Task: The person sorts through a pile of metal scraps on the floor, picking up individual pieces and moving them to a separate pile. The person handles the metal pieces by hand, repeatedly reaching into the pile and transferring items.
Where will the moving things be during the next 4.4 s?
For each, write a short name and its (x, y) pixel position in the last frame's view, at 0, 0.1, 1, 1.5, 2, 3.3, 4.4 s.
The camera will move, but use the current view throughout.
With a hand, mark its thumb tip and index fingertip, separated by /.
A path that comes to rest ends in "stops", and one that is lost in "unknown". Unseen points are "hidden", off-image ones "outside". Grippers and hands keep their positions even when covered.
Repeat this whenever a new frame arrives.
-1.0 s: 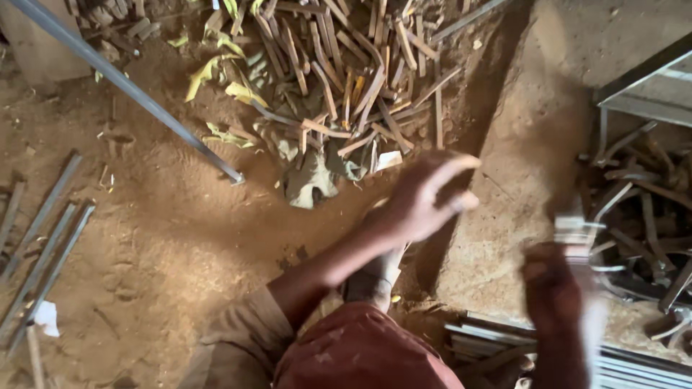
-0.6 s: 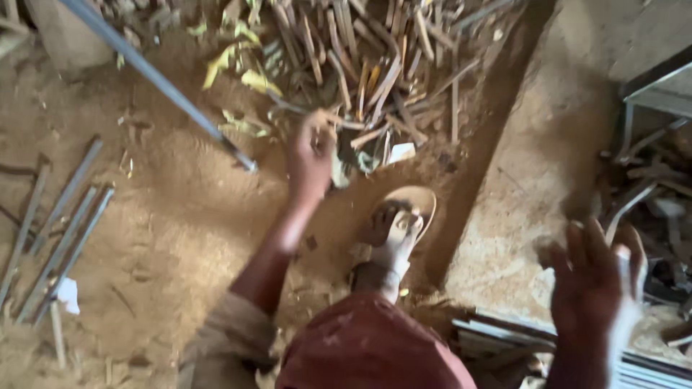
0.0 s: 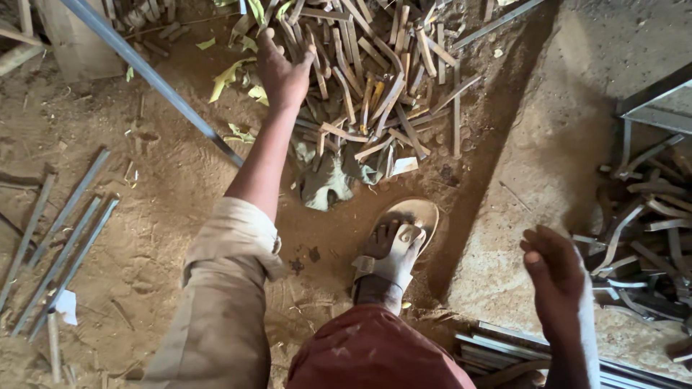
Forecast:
bent rusty metal bar: (389, 97) (389, 97) (389, 97) (389, 93) (352, 70) (368, 81) hidden
short grey metal bar: hidden hidden hidden hidden hidden (340, 82) (397, 166)
left hand: (311, 49)/(270, 27) (319, 45)/(271, 24) (304, 50)/(293, 38) (394, 121)/(388, 70) (346, 134)/(344, 86) (351, 104)/(334, 105) (426, 199)/(423, 192)
right hand: (530, 256)/(540, 231) (523, 256)/(535, 230) (513, 259)/(528, 230) (512, 261)/(529, 231) (516, 264)/(535, 233) (507, 264)/(524, 234) outside

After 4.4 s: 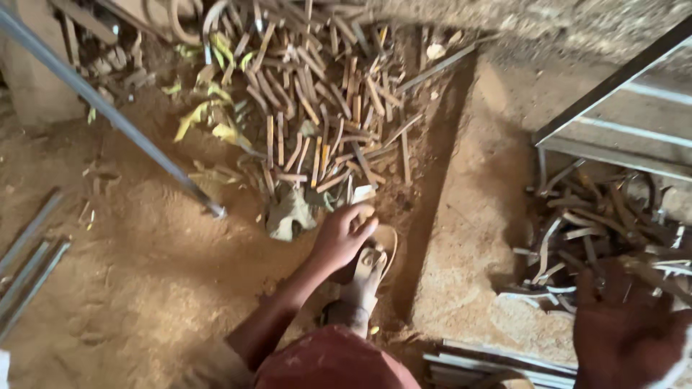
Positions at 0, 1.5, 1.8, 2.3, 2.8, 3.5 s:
green cloth rag: (290, 213) (290, 213) (284, 207) (290, 134) (224, 218) outside
left hand: (379, 223)/(376, 216) (279, 181)/(285, 168) (284, 202)/(253, 182) (244, 62)/(242, 63) (85, 179)/(74, 163) (94, 258)/(79, 237)
right hand: (649, 301)/(629, 289) (437, 274)/(445, 245) (440, 276)/(447, 247) (450, 292)/(459, 259) (458, 377)/(471, 333) (461, 337)/(470, 299)

